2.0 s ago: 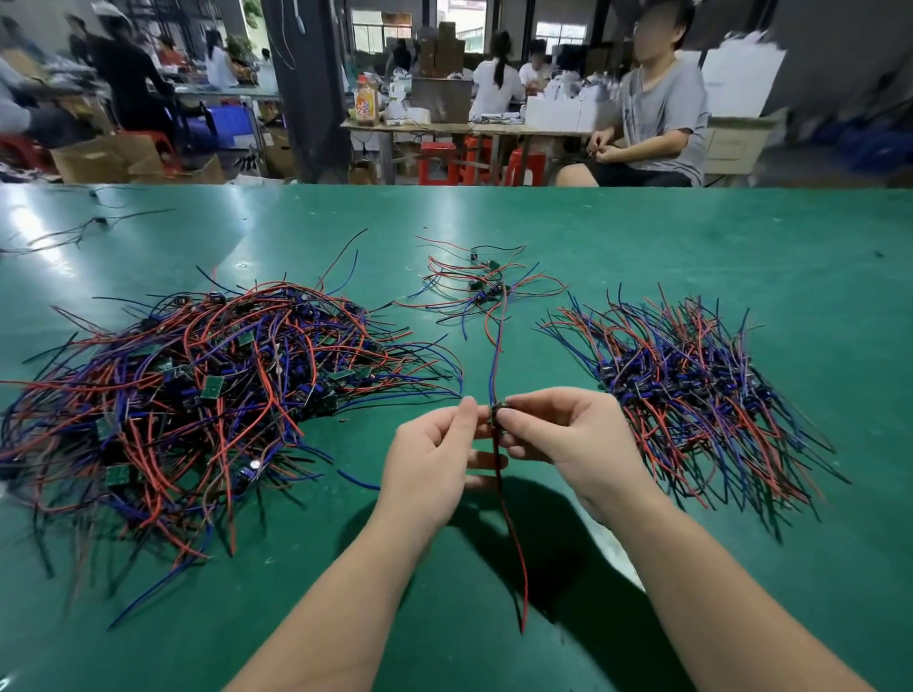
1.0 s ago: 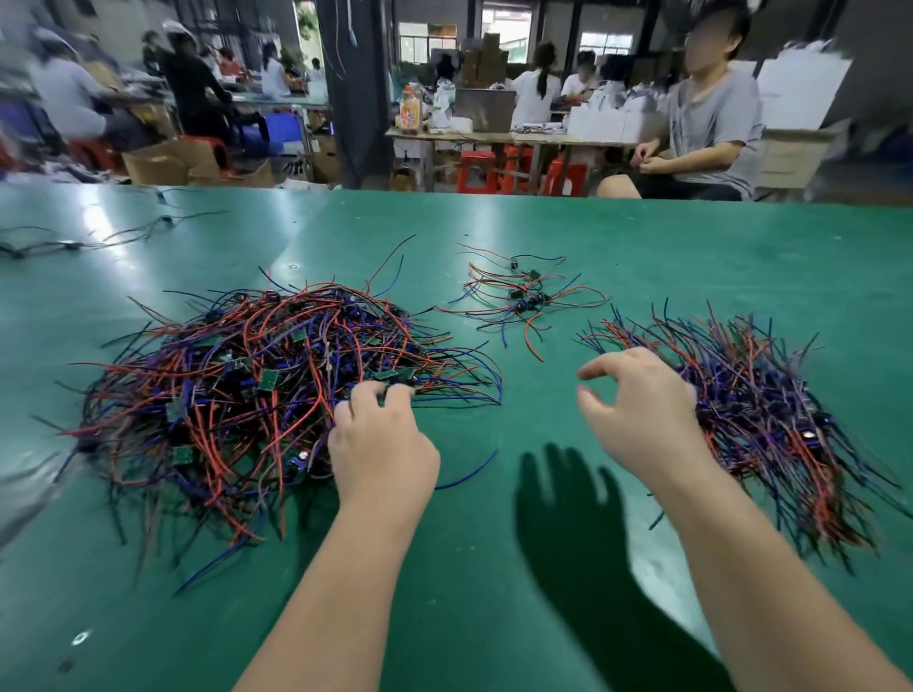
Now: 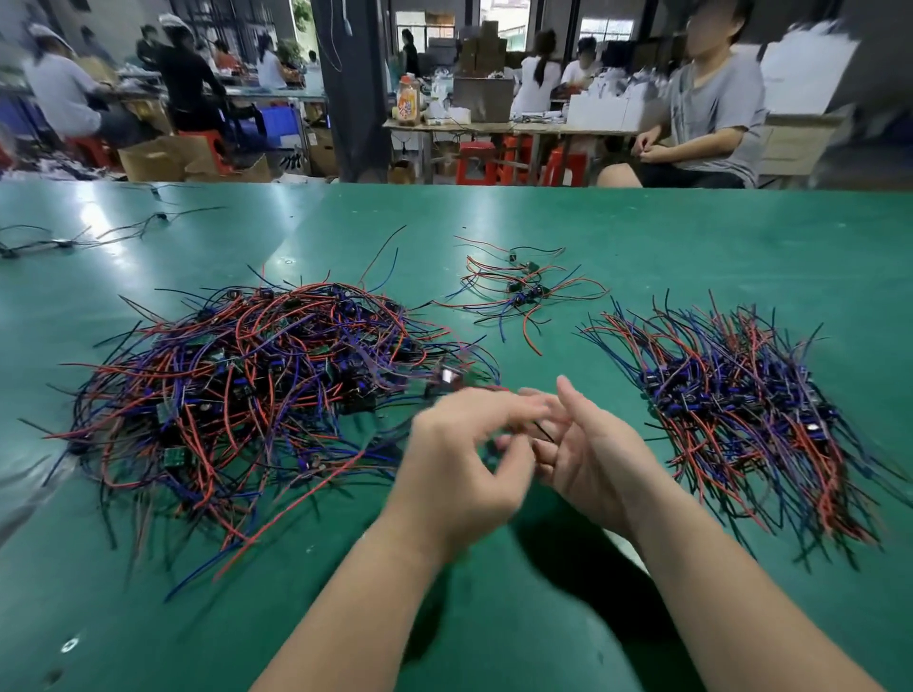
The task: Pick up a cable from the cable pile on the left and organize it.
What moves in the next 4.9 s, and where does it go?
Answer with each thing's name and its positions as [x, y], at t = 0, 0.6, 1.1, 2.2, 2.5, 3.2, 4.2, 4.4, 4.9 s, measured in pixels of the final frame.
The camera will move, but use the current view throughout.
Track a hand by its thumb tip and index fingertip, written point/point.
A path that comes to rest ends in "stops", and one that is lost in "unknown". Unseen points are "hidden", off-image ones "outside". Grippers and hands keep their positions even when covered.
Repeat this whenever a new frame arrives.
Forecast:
small circuit module with red, black and blue wires: [448, 378] [493, 446] [565, 343] [499, 414] [546, 454] [556, 466] [513, 384] [529, 392] [563, 446]
left hand: [519, 431]/[548, 409] [479, 456]/[511, 431] [390, 434]/[409, 382] [526, 403]/[538, 417] [551, 461]/[549, 476] [575, 478]/[565, 485] [498, 380]/[502, 379] [530, 404]/[520, 406] [567, 444]/[568, 459]
right hand: [546, 382]/[508, 397] [508, 462]/[507, 445] [616, 379]/[609, 353] [543, 420]/[527, 414] [529, 438]/[512, 441] [591, 390]/[594, 381] [529, 420]/[516, 393] [543, 401]/[534, 389] [557, 414]/[556, 412]

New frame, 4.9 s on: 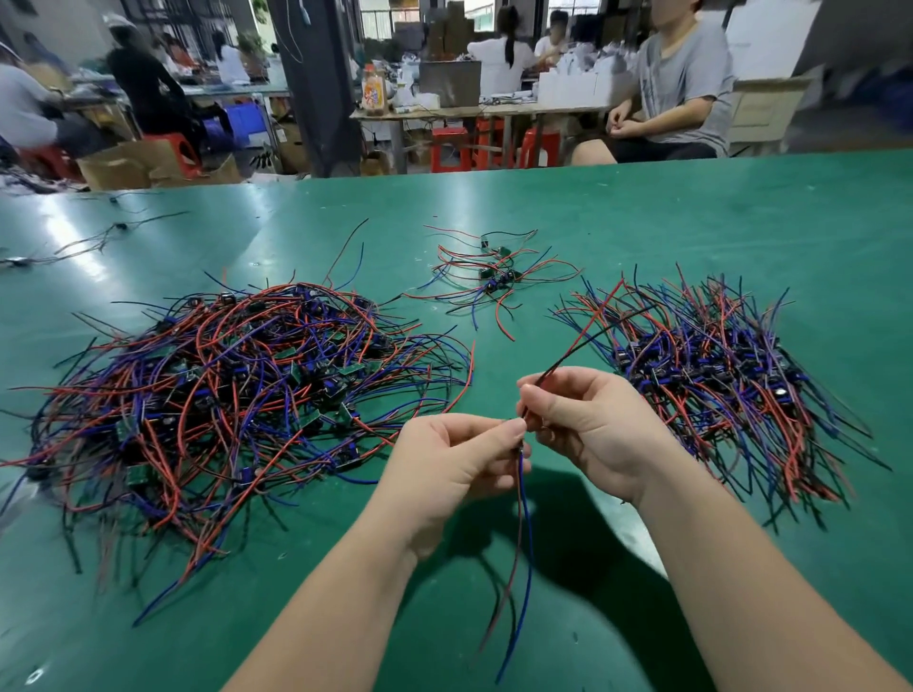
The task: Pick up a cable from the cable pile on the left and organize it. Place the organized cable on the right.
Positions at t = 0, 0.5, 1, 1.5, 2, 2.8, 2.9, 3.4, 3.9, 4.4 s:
small circuit module with red, black and blue wires: [519, 431] [627, 456] [543, 493] [509, 531] [454, 434] [666, 384] [660, 400] [648, 394] stops
small circuit module with red, black and blue wires: hidden hidden hidden hidden hidden hidden hidden hidden [425, 383] [485, 427]
left hand: [529, 428]/[532, 443] [514, 462]/[510, 474] [559, 465]/[551, 470] [543, 510]/[532, 516] [458, 401]/[461, 409] [434, 397]/[446, 403] [430, 412]/[426, 389] [376, 420]/[354, 395] [427, 381]/[408, 343] [492, 422]/[498, 408]
right hand: [520, 398]/[519, 397] [641, 333]/[652, 343] [565, 358]/[588, 370] [604, 342]/[619, 365] [556, 364]/[564, 369] [655, 395]/[659, 383] [654, 409]/[657, 403] [651, 388]/[674, 410] [455, 414]/[452, 409] [479, 406]/[480, 398]

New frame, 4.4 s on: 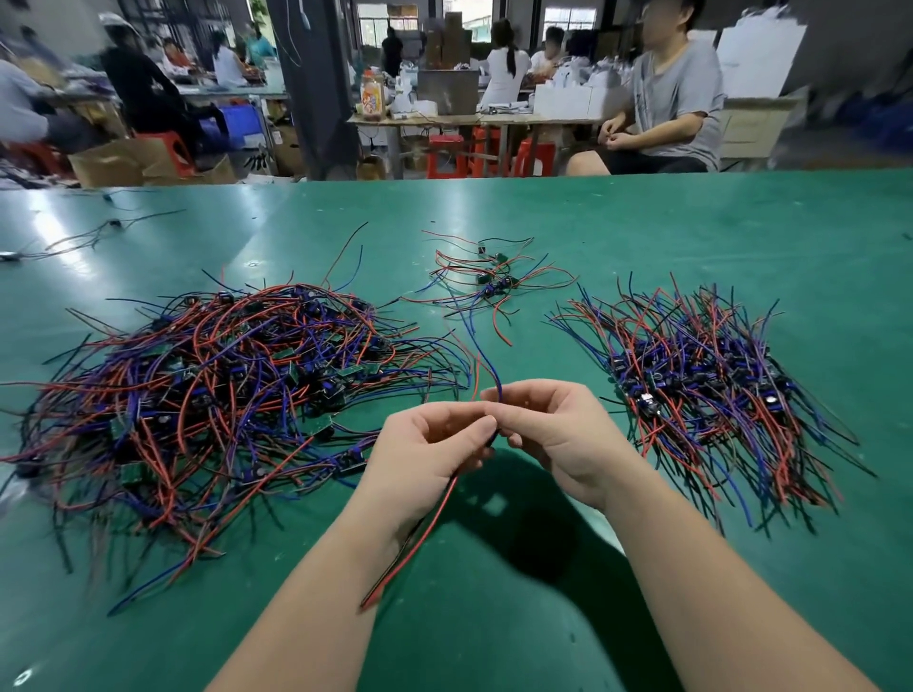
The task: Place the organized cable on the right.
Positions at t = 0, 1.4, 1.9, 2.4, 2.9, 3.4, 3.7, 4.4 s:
small circuit module with red, black and blue wires: [485, 431] [528, 472] [458, 381] [507, 427] [515, 459] [546, 513] [471, 418] [672, 378]
left hand: [493, 425]/[499, 412] [548, 479]/[535, 480] [481, 379]/[460, 381] [522, 419]/[505, 434] [532, 459]/[524, 466] [566, 507]/[551, 515] [476, 403]/[474, 417] [416, 426]/[407, 385]
right hand: [480, 410]/[481, 402] [599, 333]/[583, 342] [491, 409]/[482, 394] [501, 398]/[506, 414] [525, 400]/[529, 412] [655, 337]/[639, 353] [515, 382]/[523, 380] [662, 385]/[667, 375]

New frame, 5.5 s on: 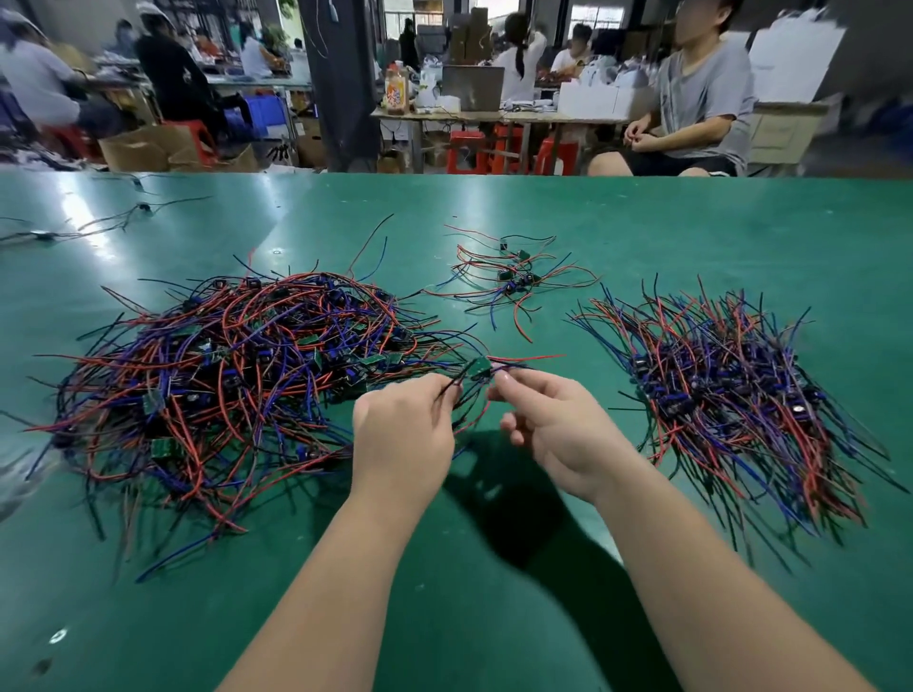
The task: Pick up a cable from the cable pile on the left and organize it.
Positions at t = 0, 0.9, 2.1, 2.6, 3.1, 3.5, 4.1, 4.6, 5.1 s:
small circuit module with red, black and blue wires: [478, 370] [502, 355] [526, 438] [551, 476] [500, 374] [507, 379] [544, 452] [560, 485] [566, 501]
left hand: [454, 383]/[455, 397] [455, 365]/[468, 360] [527, 431]/[524, 457] [556, 478]/[547, 497] [505, 380]/[518, 384] [534, 391]/[509, 394] [563, 441]/[553, 452] [584, 486]/[562, 488] [588, 502]/[567, 498]
right hand: [490, 379]/[486, 385] [485, 405]/[487, 332] [508, 412]/[519, 441] [610, 364]/[616, 360] [537, 389]/[539, 368] [540, 381]/[527, 370] [552, 383]/[546, 376] [611, 355]/[622, 349] [618, 370]/[628, 369]

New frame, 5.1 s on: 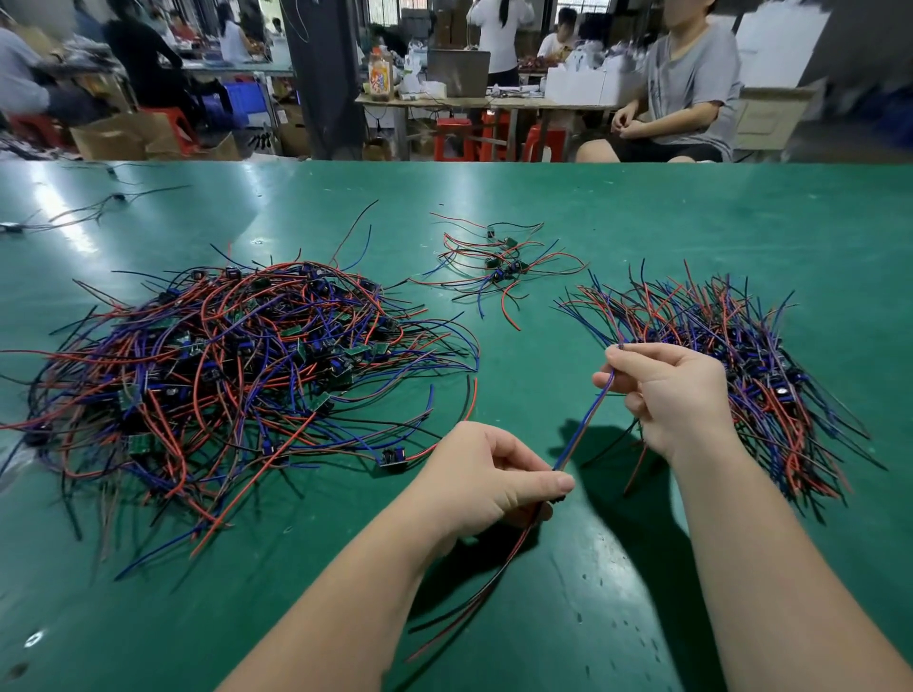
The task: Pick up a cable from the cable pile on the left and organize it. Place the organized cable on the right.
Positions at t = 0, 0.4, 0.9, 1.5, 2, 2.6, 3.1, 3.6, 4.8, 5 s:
small circuit module with red, black and blue wires: [553, 487] [551, 493] [501, 403] [693, 341] hidden hidden hidden hidden hidden hidden
small circuit module with red, black and blue wires: hidden hidden hidden hidden hidden [416, 400] [490, 384] [493, 388] [519, 443] [527, 439]
left hand: [575, 487]/[554, 484] [572, 492]/[553, 491] [503, 387]/[497, 401] [466, 400]/[486, 384] [420, 420]/[406, 422] [390, 310]/[400, 317] [421, 335]/[414, 321] [455, 370]/[465, 325] [546, 439]/[527, 443] [549, 437]/[537, 444]
right hand: [604, 356]/[614, 355] [609, 348]/[622, 366] [518, 382]/[515, 368] [667, 344]/[678, 326] [611, 330]/[619, 343] [471, 414]/[456, 396] [486, 381]/[491, 355] [499, 383]/[487, 368] [589, 329]/[596, 331] [606, 322]/[599, 322]

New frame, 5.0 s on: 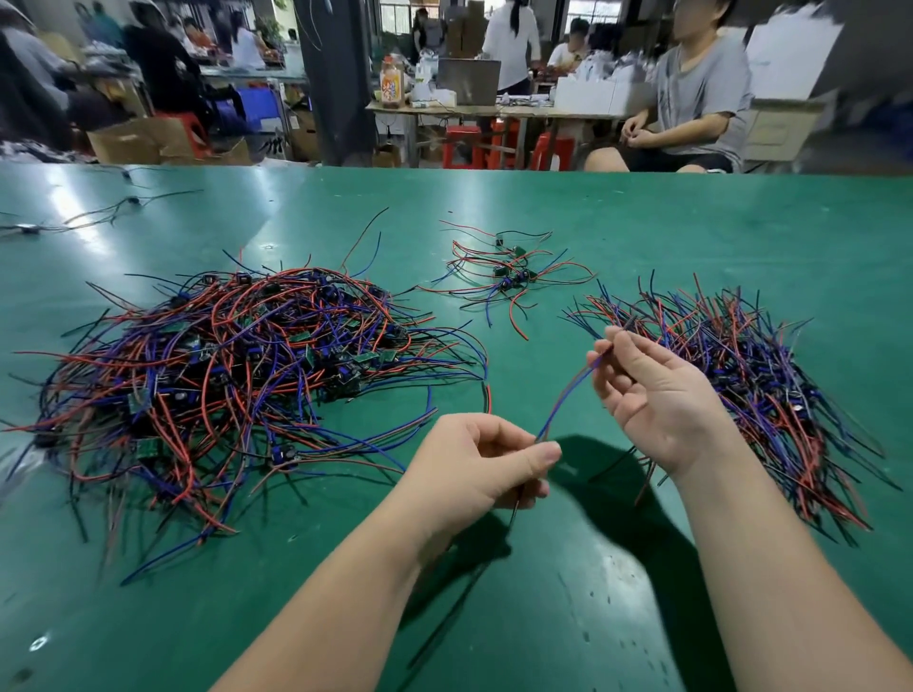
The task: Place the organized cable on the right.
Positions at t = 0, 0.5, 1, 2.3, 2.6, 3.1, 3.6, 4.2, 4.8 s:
small circuit module with red, black and blue wires: [535, 452] [527, 427] [538, 458] [505, 376] [499, 368] [525, 402] [524, 423] [536, 453] [539, 465]
left hand: [558, 451]/[545, 457] [548, 430]/[539, 437] [561, 462]/[539, 462] [494, 368]/[505, 369] [489, 367]/[483, 381] [521, 392]/[527, 407] [528, 427]/[526, 437] [547, 457]/[537, 474] [550, 474]/[536, 480]
right hand: [616, 335]/[609, 334] [543, 394]/[540, 391] [603, 347]/[626, 358] [517, 412]/[522, 381] [534, 388]/[523, 365] [538, 378]/[537, 375] [518, 409]/[509, 410] [607, 351]/[618, 348] [654, 349]/[638, 366]

